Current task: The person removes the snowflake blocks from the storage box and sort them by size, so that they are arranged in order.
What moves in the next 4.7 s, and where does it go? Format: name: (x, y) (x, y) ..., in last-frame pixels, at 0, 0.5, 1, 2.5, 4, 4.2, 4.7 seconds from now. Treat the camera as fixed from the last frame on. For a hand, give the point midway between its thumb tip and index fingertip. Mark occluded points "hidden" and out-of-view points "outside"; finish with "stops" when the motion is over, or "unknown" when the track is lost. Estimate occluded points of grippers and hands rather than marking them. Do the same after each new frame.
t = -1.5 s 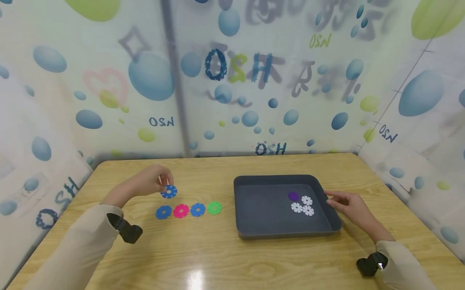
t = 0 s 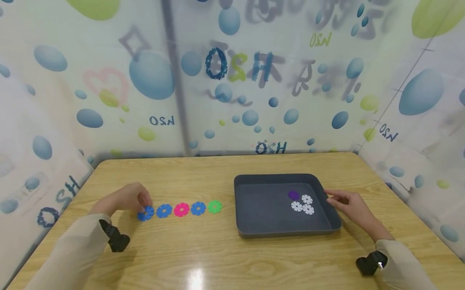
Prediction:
left hand: (142, 210) (142, 209) (146, 204) (262, 201) (294, 207) stops

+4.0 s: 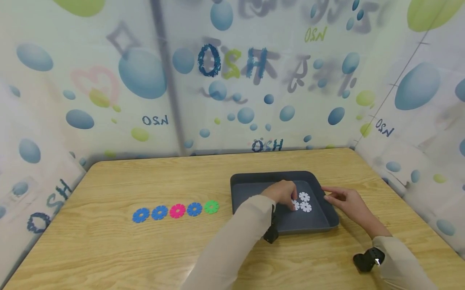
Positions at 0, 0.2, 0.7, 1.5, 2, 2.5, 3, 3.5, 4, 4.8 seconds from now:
small white snowflake block: (295, 205) (295, 205) (293, 205) (277, 199) (258, 191) (238, 196) (203, 199) (157, 203) (127, 216) (124, 215)
left hand: (291, 205) (290, 205) (290, 202) (274, 197) (257, 188) (236, 193) (199, 196) (154, 200) (123, 213) (122, 213)

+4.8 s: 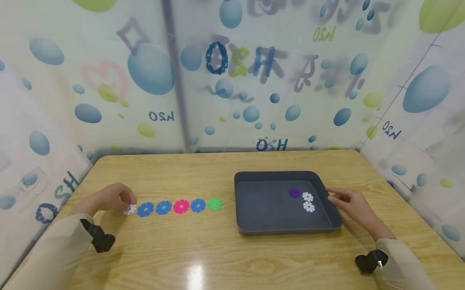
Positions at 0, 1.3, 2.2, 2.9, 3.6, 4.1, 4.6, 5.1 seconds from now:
purple snowflake block: (294, 193) (294, 193) (294, 193) (294, 193) (295, 193) (294, 195) (294, 194) (282, 188)
left hand: (127, 207) (191, 181) (258, 189) (284, 192) (291, 194) (288, 195) (289, 192) (278, 185)

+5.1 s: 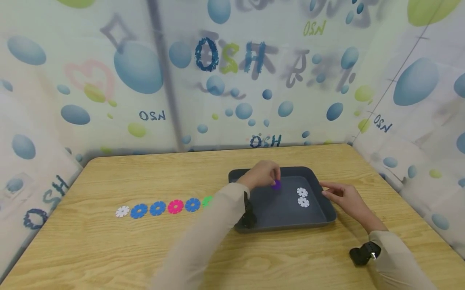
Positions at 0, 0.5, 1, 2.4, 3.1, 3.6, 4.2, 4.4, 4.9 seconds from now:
purple snowflake block: (276, 184) (256, 180) (225, 183) (124, 205) (106, 214) stops
left hand: (272, 182) (252, 177) (221, 180) (123, 202) (104, 211) (103, 209) (104, 207) (110, 201) (151, 188)

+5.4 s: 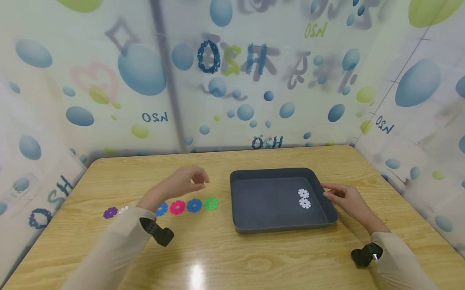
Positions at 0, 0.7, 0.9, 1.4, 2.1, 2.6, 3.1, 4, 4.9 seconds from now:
small white snowflake block: (305, 203) (305, 203) (305, 203) (305, 203) (305, 204) (306, 204) (304, 207) (302, 206) (261, 193)
left hand: (202, 185) (259, 191) (270, 193) (289, 201) (300, 203) (301, 205) (300, 208) (300, 204) (258, 191)

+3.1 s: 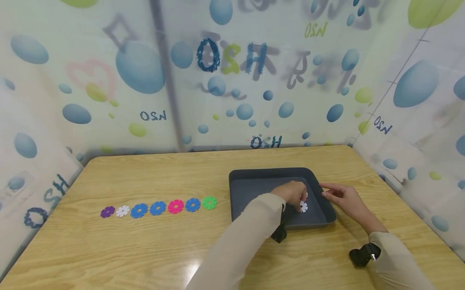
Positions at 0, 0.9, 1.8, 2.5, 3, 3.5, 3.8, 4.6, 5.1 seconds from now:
small white snowflake block: (303, 207) (301, 206) (261, 193) (212, 187) (156, 193) (115, 204) (103, 207) (92, 211) (94, 212)
left hand: (298, 207) (299, 204) (258, 191) (206, 185) (152, 190) (113, 202) (98, 204) (84, 208) (87, 210)

